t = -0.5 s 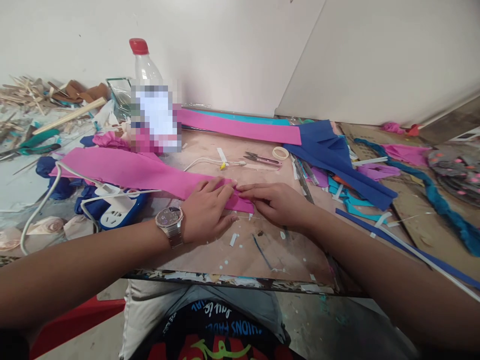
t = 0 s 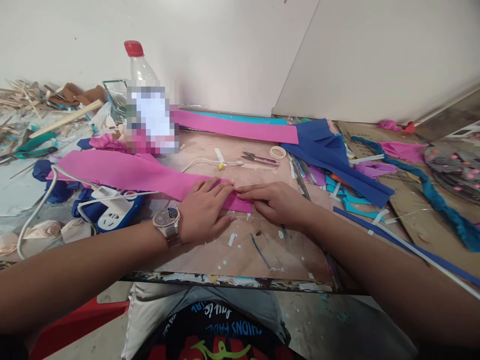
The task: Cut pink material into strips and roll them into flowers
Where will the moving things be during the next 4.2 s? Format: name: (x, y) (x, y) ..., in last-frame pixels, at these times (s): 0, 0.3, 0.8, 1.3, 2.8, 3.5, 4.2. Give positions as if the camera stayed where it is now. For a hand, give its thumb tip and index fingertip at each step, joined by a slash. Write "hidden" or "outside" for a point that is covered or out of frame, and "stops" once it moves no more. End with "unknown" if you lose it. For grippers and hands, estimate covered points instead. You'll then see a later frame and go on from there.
left hand: (236, 215)/(235, 189) (236, 215)/(235, 190) (232, 212)/(241, 196) (231, 213)/(247, 199) (229, 212)/(237, 190) (229, 212)/(239, 192) (229, 206)/(243, 183)
right hand: (254, 200)/(235, 199) (255, 200)/(239, 202) (262, 200)/(256, 209) (259, 199)/(247, 207) (257, 199)/(242, 204) (255, 200)/(240, 200) (256, 199)/(246, 201)

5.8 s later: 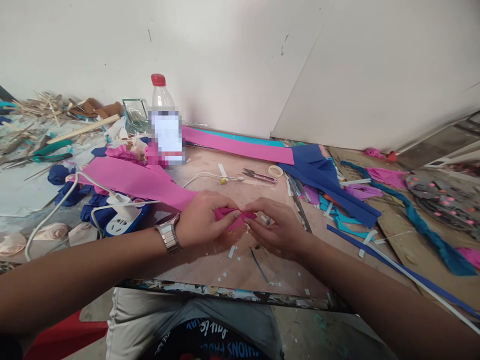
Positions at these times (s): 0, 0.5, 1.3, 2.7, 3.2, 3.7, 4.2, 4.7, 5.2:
right hand: (246, 218)/(242, 212) (247, 216)/(246, 212) (245, 221)/(244, 221) (246, 219)/(240, 216) (247, 216)/(243, 215) (247, 216)/(243, 215) (247, 216)/(246, 218) (245, 219)/(244, 221) (244, 220)/(246, 226)

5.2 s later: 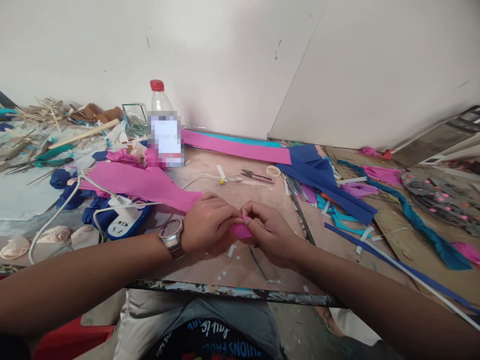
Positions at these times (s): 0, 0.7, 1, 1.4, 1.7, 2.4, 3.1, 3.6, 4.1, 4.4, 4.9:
long pink fabric strip: (157, 187) (158, 186) (159, 187) (159, 187) (159, 187) (159, 186) (160, 186) (189, 183) (204, 181) stops
left hand: (244, 218)/(238, 221) (242, 220)/(240, 222) (239, 218)/(238, 221) (238, 217)/(238, 222) (238, 217)/(237, 223) (238, 216)/(237, 225) (229, 208)/(233, 199) (232, 212)/(235, 201) unknown
right hand: (242, 219)/(245, 225) (244, 219)/(245, 224) (242, 217)/(242, 222) (240, 213)/(244, 219) (240, 213)/(242, 217) (242, 214)/(240, 216) (249, 203)/(248, 202) (275, 180)/(275, 179) (248, 233)/(247, 233) (247, 205)/(249, 208) (238, 218)/(240, 219)

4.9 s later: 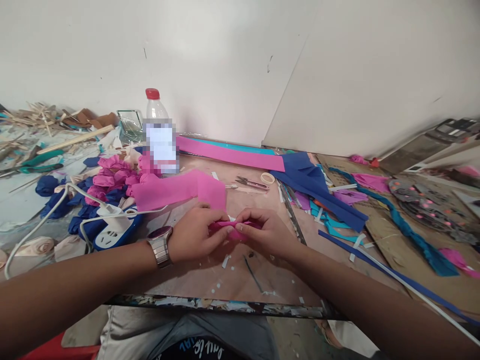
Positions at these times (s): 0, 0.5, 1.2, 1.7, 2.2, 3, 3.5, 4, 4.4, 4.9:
left hand: (233, 228)/(230, 230) (231, 224)/(228, 231) (230, 223)/(231, 230) (230, 225)/(230, 232) (231, 227)/(229, 230) (230, 224)/(231, 234) (232, 224)/(229, 235) (233, 226)/(229, 238) (232, 224)/(227, 240) (233, 226)/(226, 241)

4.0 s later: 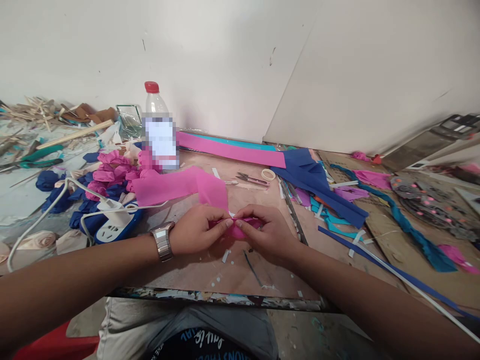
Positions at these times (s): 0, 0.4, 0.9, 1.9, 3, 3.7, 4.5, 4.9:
left hand: (233, 222)/(229, 234) (232, 219)/(227, 235) (233, 221)/(226, 236) (222, 227)/(234, 230) (235, 226)/(233, 235) (235, 221)/(232, 233) stops

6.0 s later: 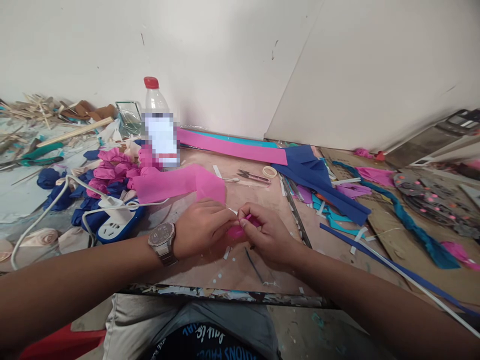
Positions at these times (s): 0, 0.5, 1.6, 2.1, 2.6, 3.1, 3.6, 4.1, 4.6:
left hand: (237, 221)/(234, 224) (237, 223)/(236, 225) (233, 220)/(225, 234) (228, 215)/(223, 231) (227, 219)/(232, 228) (238, 221)/(233, 227) (236, 216)/(234, 225) (235, 220)/(235, 226) (234, 221)/(234, 223)
right hand: (240, 220)/(240, 226) (239, 222)/(239, 225) (239, 218)/(236, 218) (242, 215)/(238, 217) (239, 218)/(234, 217) (242, 220)/(235, 224) (239, 220)/(233, 218) (238, 219)/(237, 221) (239, 219)/(239, 222)

